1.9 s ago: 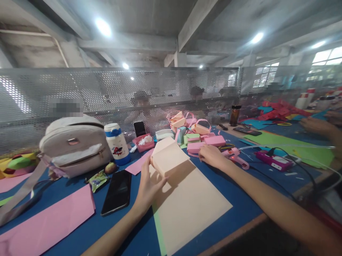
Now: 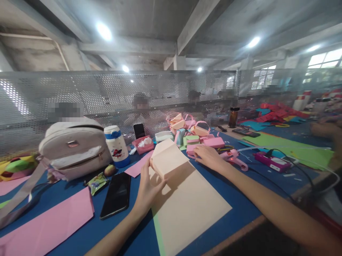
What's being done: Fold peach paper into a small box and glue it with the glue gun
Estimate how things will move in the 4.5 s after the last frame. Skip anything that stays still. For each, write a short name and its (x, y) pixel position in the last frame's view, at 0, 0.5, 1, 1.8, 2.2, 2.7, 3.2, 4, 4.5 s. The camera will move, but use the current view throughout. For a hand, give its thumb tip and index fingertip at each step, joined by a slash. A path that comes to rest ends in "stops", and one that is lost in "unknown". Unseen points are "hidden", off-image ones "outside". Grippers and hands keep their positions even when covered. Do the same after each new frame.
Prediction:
right hand: (196, 159)/(195, 158) (190, 161)/(186, 163) (187, 159)/(184, 161) (188, 156)/(185, 160) (187, 160)/(184, 160) (185, 157)/(190, 163) (184, 161)/(186, 160) (185, 154)/(188, 161) (186, 154)/(185, 157)

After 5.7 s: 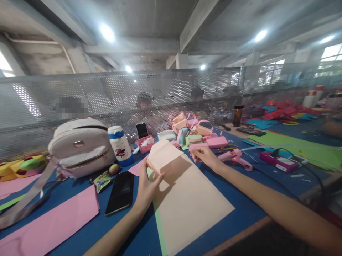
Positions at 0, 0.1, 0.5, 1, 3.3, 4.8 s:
right hand: (189, 149)/(194, 158) (190, 148)/(197, 158) (186, 154)/(190, 156) (186, 158)/(185, 156) (147, 177)/(144, 179) (166, 168)/(167, 171)

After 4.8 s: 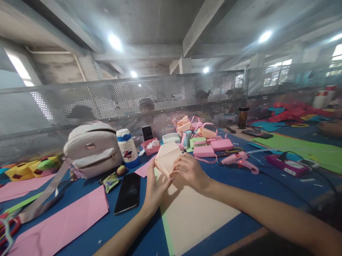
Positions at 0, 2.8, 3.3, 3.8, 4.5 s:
folded peach paper box: (169, 159) (173, 169) (173, 169) (173, 169) (172, 160)
right hand: (172, 169)/(173, 173) (191, 180)/(191, 185) (191, 180)/(192, 186) (188, 160)/(187, 156) (179, 151)/(175, 156)

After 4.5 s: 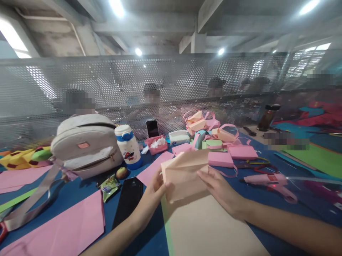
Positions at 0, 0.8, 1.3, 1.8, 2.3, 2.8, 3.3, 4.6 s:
folded peach paper box: (185, 176) (185, 179) (183, 184) (180, 190) (183, 190) (185, 189) (189, 182) (186, 189)
right hand: (197, 170)/(190, 171) (190, 195)/(186, 189) (187, 194)/(184, 194) (186, 190)/(186, 188) (190, 195)/(191, 198) (194, 195)/(191, 197) (191, 193)/(191, 180) (182, 193)/(189, 207)

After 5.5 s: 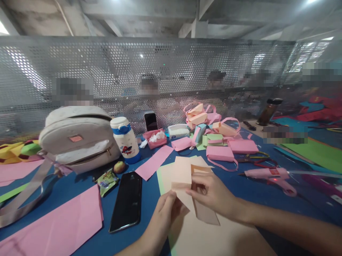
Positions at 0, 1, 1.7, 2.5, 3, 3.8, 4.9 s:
folded peach paper box: (188, 186) (185, 178) (184, 183) (179, 172) (176, 177) (179, 180) (184, 184)
left hand: (179, 189)/(183, 197) (188, 195)/(198, 197) (179, 187)/(181, 177) (183, 186)/(181, 195) (182, 185)/(176, 204) (188, 191)/(181, 214) (181, 190)/(180, 200)
right hand: (184, 190)/(194, 196) (188, 185)/(189, 191) (197, 188)/(193, 193) (188, 185)/(194, 190) (187, 191)/(195, 198) (188, 194)/(191, 200) (194, 206)/(191, 177)

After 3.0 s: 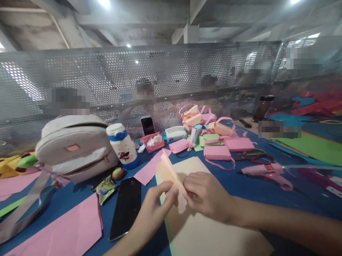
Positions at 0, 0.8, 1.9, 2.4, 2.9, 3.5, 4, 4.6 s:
folded peach paper box: (173, 179) (175, 182) (179, 186) (175, 180) (174, 182) (173, 189) (174, 191) (175, 188)
left hand: (179, 187)/(174, 207) (184, 193)/(178, 217) (176, 193)/(176, 202) (175, 190)/(173, 168) (178, 194)/(176, 170) (180, 201)/(176, 173) (184, 208)/(179, 176) (184, 207)/(179, 177)
right hand: (184, 193)/(192, 199) (185, 196)/(188, 202) (189, 207)/(185, 178) (184, 189)/(183, 187) (183, 193)/(180, 183) (184, 194)/(180, 192) (184, 196)/(180, 196) (182, 197)/(178, 185)

